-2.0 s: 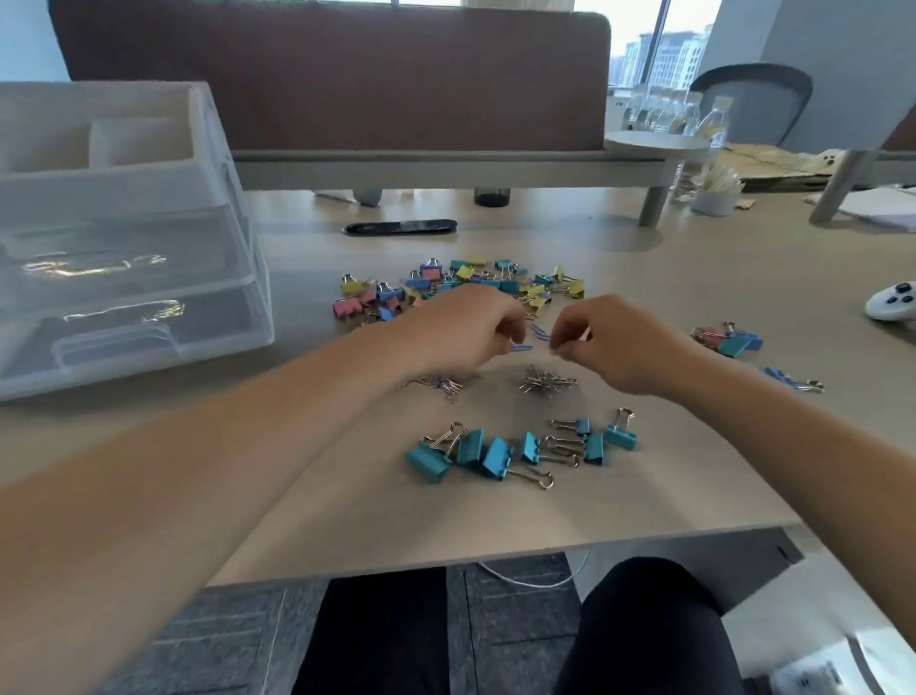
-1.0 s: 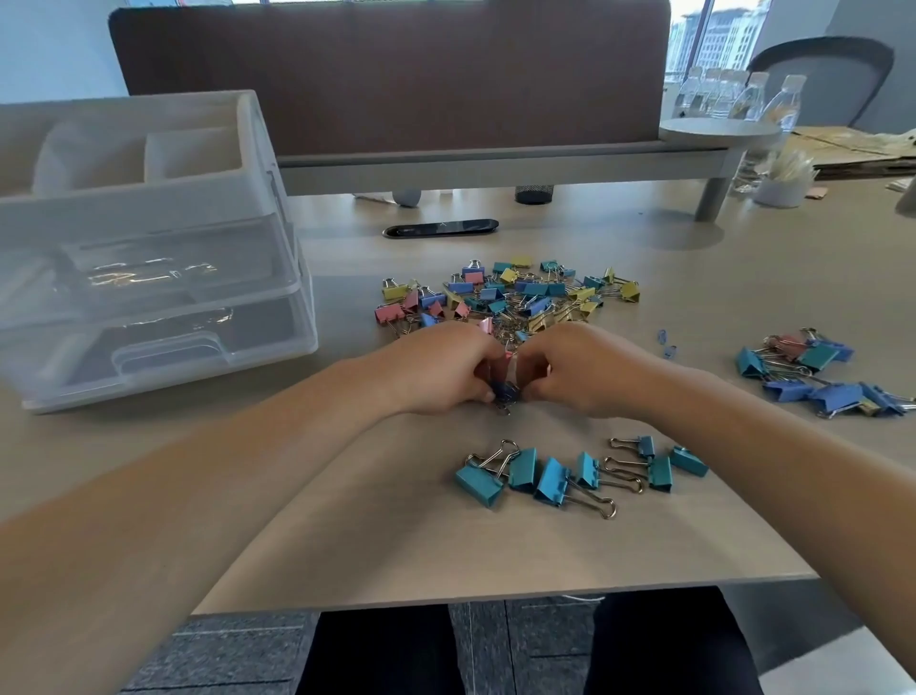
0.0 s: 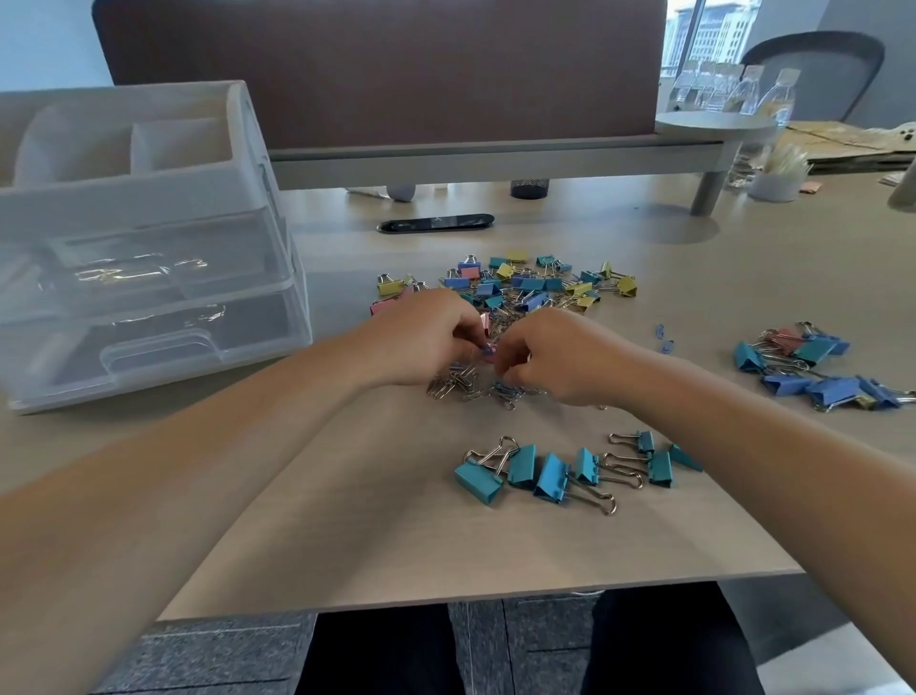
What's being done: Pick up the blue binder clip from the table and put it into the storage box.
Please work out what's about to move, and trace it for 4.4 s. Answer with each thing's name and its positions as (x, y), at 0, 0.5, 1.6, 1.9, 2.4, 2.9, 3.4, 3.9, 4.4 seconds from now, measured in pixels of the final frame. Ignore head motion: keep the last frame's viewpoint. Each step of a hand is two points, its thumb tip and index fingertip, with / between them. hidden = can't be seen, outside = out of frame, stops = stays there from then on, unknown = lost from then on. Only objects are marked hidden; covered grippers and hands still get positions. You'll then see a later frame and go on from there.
left hand: (483, 352)/(487, 352) (466, 347)/(469, 345) (475, 345)/(473, 347) (495, 334)/(492, 337) (607, 321)/(609, 327) (622, 329)/(627, 334) (557, 304)/(572, 308) (526, 322)/(536, 335) (525, 328)/(530, 340)
right hand: (503, 372)/(492, 372) (491, 381)/(497, 377) (493, 379)/(503, 382) (524, 339)/(536, 347) (654, 323)/(649, 327) (643, 329)/(637, 335) (615, 329)/(605, 330) (569, 339)/(557, 343) (583, 331)/(577, 327)

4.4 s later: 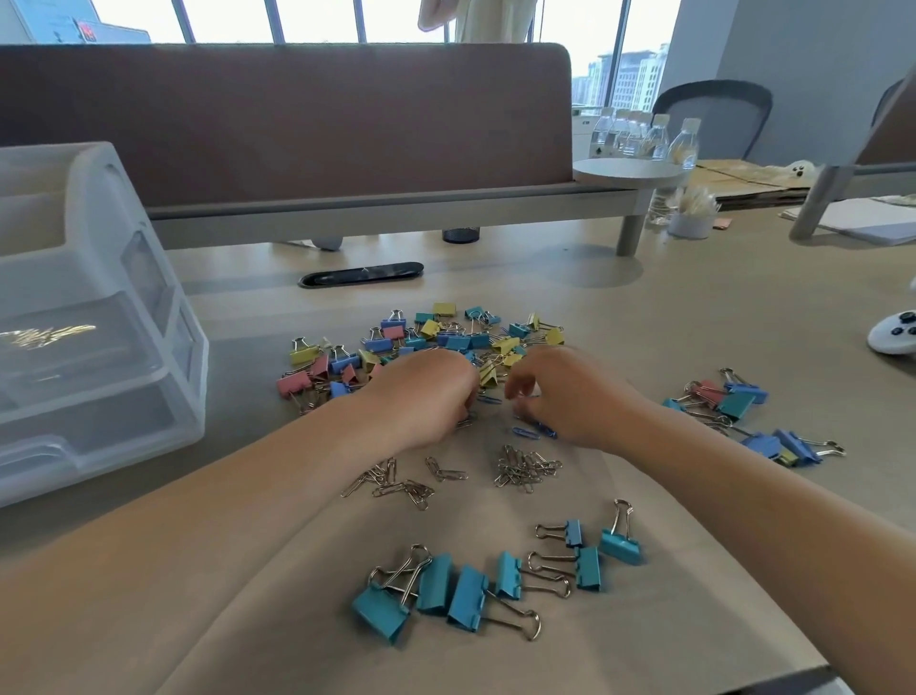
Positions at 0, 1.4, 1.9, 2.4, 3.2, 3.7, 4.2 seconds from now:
bunch of blue paper clips: (535, 430) (559, 418) stops
left hand: (447, 399)/(454, 412) (475, 383)/(492, 391) (530, 391)/(548, 398) (509, 396)/(529, 393) (555, 420)/(565, 399) (533, 406)/(539, 395) (540, 395)/(558, 392)
right hand: (509, 399)/(503, 394) (552, 389)/(541, 396) (612, 384)/(593, 381) (616, 397)/(597, 399) (601, 413)/(579, 401) (571, 432)/(593, 400) (573, 417)/(569, 395)

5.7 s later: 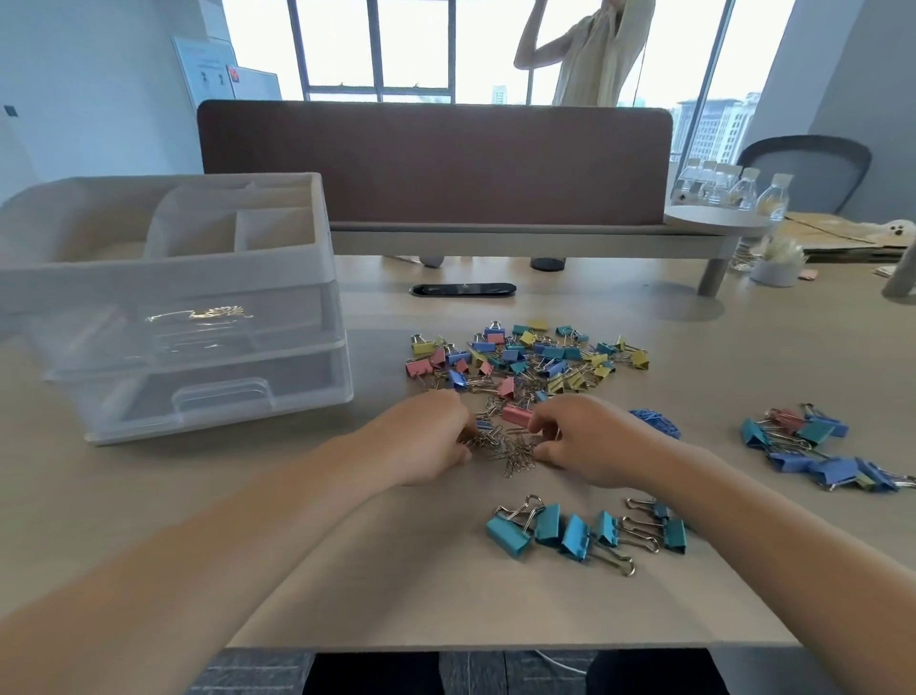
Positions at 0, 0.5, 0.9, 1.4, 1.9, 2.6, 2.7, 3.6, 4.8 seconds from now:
left hand: (473, 448)/(472, 429) (485, 443)/(489, 429) (482, 433)/(523, 426) (501, 461)/(481, 430) (510, 456)/(498, 435) (455, 407)/(452, 409) (454, 410)/(455, 406) (475, 422)/(479, 426) (540, 390)/(551, 397)
right hand: (530, 444)/(526, 436) (532, 433)/(514, 421) (535, 439)/(517, 430) (533, 433)/(519, 420) (536, 429)/(516, 419) (495, 411)/(489, 419) (491, 413)/(487, 418) (528, 410)/(530, 416) (614, 403)/(610, 413)

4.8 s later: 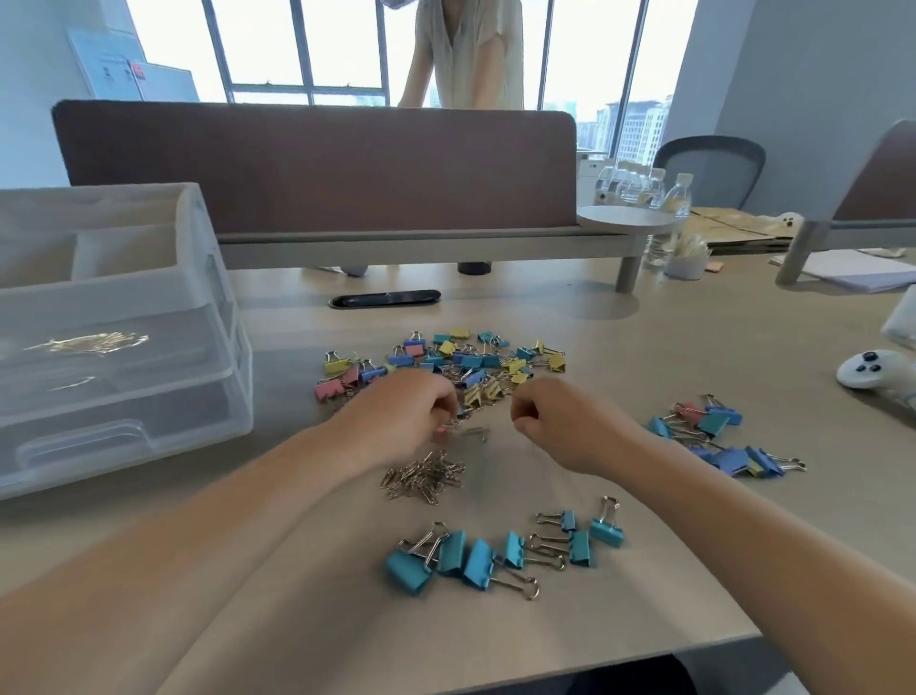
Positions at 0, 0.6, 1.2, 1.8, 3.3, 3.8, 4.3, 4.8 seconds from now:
pink binder clip: (442, 434) (422, 427) hidden hidden (695, 426) stops
bunch of yellow binder clips: (487, 390) (487, 390) (487, 390) (487, 390) (487, 390) (489, 380) (499, 364) (645, 387)
left hand: (445, 406)/(458, 412) (376, 409)/(389, 406) (419, 398)/(428, 386) (450, 365)/(446, 362) (499, 364)/(508, 366) (468, 380)/(471, 378) (495, 374)/(484, 366) (624, 388)/(625, 375)
right hand: (521, 413)/(518, 424) (410, 430)/(426, 423) (458, 378)/(457, 391) (506, 346)/(502, 361) (546, 383)/(541, 380) (502, 388)/(484, 377) (495, 370)/(506, 368) (649, 389)/(650, 374)

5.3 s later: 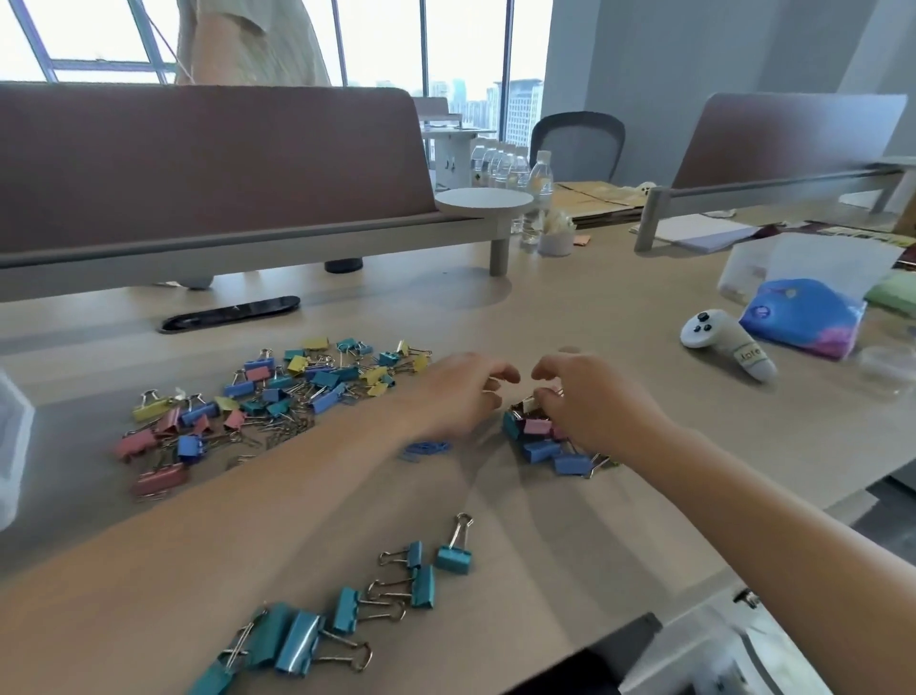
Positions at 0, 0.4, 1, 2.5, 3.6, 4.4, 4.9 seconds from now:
bunch of blue paper clips: (426, 449) (426, 449) (408, 442) (412, 440) (406, 418) (287, 387) outside
left hand: (492, 392)/(518, 375) (360, 408)/(381, 395) (345, 437)/(362, 416) (403, 446)/(407, 441) (392, 421)/(390, 422) (247, 389)/(245, 390) outside
right hand: (540, 383)/(531, 370) (427, 414)/(427, 392) (395, 457)/(392, 441) (433, 443)/(426, 445) (422, 424)/(424, 422) (308, 390)/(312, 384) outside

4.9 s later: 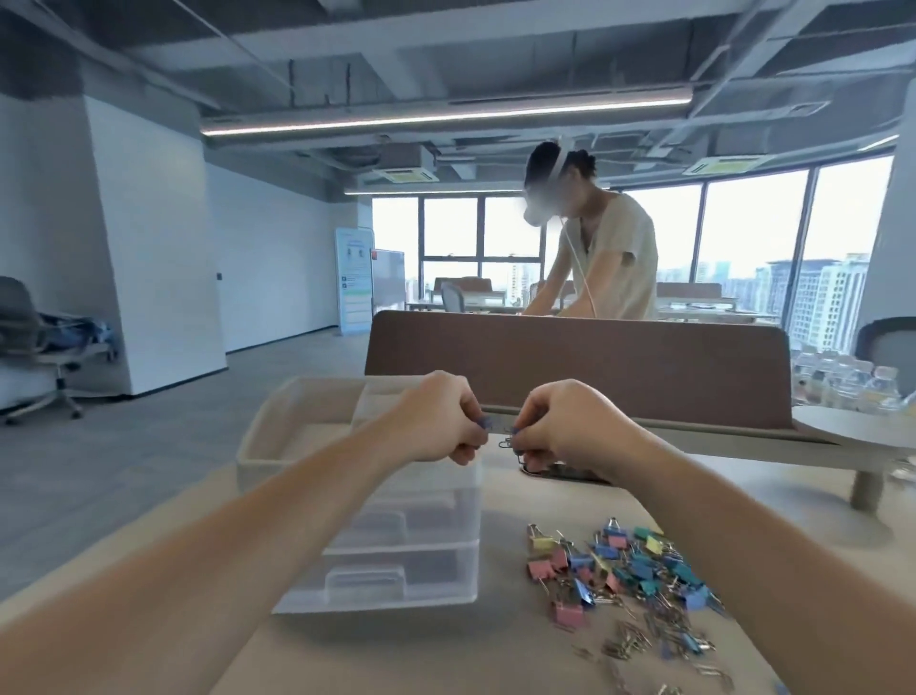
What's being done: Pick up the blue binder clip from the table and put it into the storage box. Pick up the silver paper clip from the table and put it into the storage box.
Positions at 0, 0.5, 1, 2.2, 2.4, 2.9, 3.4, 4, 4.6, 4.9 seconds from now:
bunch of blue paper clips: (501, 436) (444, 415) (436, 450) hidden hidden hidden hidden hidden hidden hidden
left hand: (478, 438)/(476, 436) (436, 429)/(435, 436) (425, 427)/(436, 433) (460, 415)/(468, 422) (547, 442)/(550, 452) (793, 645)/(784, 636) outside/(797, 684) outside/(809, 694) (793, 694)/(792, 692) (784, 687)/outside
right hand: (518, 446)/(524, 439) (460, 419)/(458, 428) (459, 418)/(450, 426) (490, 422)/(484, 428) (570, 455)/(567, 461) (838, 639)/(838, 640) outside/(819, 690) outside outside outside

